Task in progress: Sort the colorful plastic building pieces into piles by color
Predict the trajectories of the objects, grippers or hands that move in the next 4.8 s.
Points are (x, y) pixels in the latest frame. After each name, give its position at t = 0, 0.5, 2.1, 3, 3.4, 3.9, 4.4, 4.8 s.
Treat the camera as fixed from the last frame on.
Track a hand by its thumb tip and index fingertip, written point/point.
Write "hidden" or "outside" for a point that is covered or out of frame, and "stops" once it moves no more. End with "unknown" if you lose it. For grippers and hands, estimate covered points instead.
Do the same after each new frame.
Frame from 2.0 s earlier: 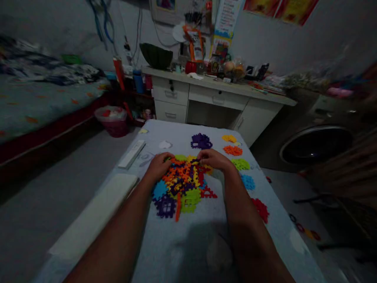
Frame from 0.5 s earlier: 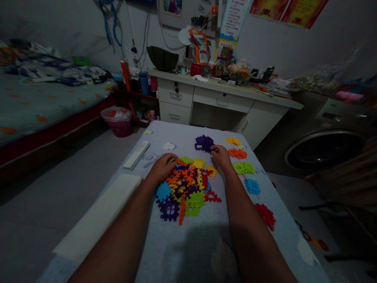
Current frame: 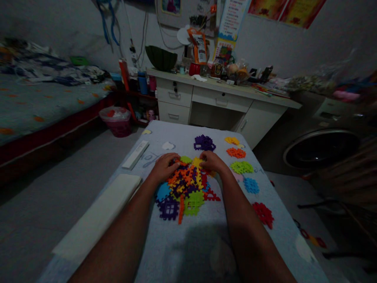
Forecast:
yellow square piece: (197, 163) (207, 150) (233, 143) stops
green square piece: hidden (199, 163) (199, 163) (199, 163) (199, 163) (199, 162) (222, 155) (235, 165)
right hand: (202, 165)/(201, 161) (213, 151)/(213, 149) (237, 145)/(238, 143) (237, 140)/(234, 138) (213, 156)/(211, 155) (202, 166)/(201, 161) (225, 154)/(225, 152) (240, 162)/(236, 161)

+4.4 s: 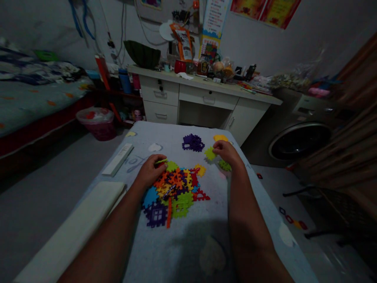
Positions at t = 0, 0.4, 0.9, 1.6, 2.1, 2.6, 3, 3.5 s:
green square piece: (210, 153) (223, 163) hidden hidden hidden hidden hidden hidden
right hand: (213, 152)/(213, 150) (228, 159)/(224, 159) (208, 164)/(205, 165) (204, 169)/(198, 169) (204, 172)/(202, 172) (203, 168)/(202, 166) (206, 166)/(205, 168) (211, 162)/(207, 163)

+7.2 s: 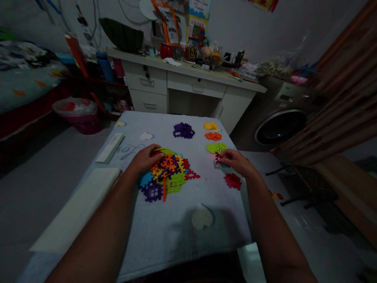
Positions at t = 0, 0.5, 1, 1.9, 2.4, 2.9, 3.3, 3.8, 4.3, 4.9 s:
small red piece: (219, 159) (229, 180) hidden hidden hidden hidden hidden hidden hidden hidden
red toothed piece: (186, 164) (186, 164) (186, 164) (186, 164) (186, 164) (186, 164) (189, 162) (193, 164) (216, 166) (235, 176)
left hand: (164, 155)/(162, 151) (165, 158)/(163, 152) (168, 160)/(164, 152) (166, 167)/(163, 154) (165, 167)/(162, 154) (163, 165)/(161, 155) stops
right hand: (221, 160)/(220, 159) (230, 181)/(227, 180) (222, 181)/(221, 177) (222, 169)/(221, 157) (223, 169)/(218, 157) (212, 165)/(210, 155) (188, 166)/(184, 157) (197, 163)/(193, 158) (222, 164)/(219, 162) (245, 182)/(240, 178)

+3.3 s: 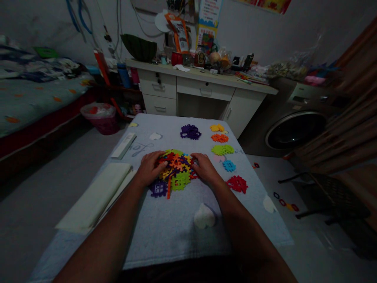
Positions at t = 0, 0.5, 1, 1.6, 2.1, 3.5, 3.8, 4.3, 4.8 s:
red toothed piece: (194, 162) (198, 163) (220, 167) (241, 178) (240, 179) hidden hidden hidden hidden
light blue square piece: hidden hidden (194, 166) (194, 166) (194, 166) (220, 158) (235, 160) (230, 165) (230, 165)
right hand: (193, 165)/(189, 156) (201, 163)/(198, 158) (227, 164)/(223, 163) (251, 185)/(245, 180) (241, 180)/(239, 176) (226, 158)/(224, 155) (240, 161)/(238, 158) (233, 165)/(234, 162) unknown

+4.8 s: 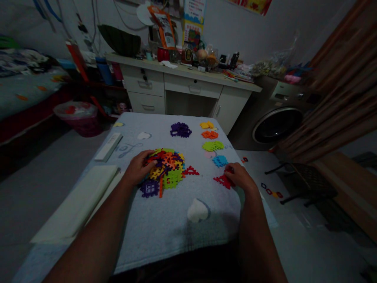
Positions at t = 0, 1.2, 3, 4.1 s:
red triangle piece: (191, 171) (211, 175) hidden hidden
left hand: (157, 161)/(156, 153) (157, 161)/(156, 153) (151, 155)/(153, 154) (150, 155)/(152, 152)

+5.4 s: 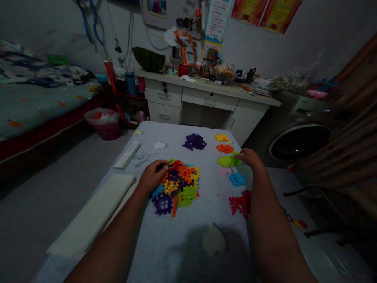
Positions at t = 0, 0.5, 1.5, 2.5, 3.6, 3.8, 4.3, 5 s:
green window piece: (171, 162) (170, 162) (170, 162) (200, 155) (221, 161) (223, 162) (223, 162) hidden
small orange piece: hidden hidden hidden hidden hidden (188, 172) (188, 172) (201, 152)
right hand: (235, 156)/(238, 155) (238, 161)/(239, 161) (175, 164)/(173, 161) (203, 151)/(202, 155) (218, 158)/(216, 156) (196, 168)/(195, 164) (186, 183)/(184, 169) (207, 158)/(203, 155)

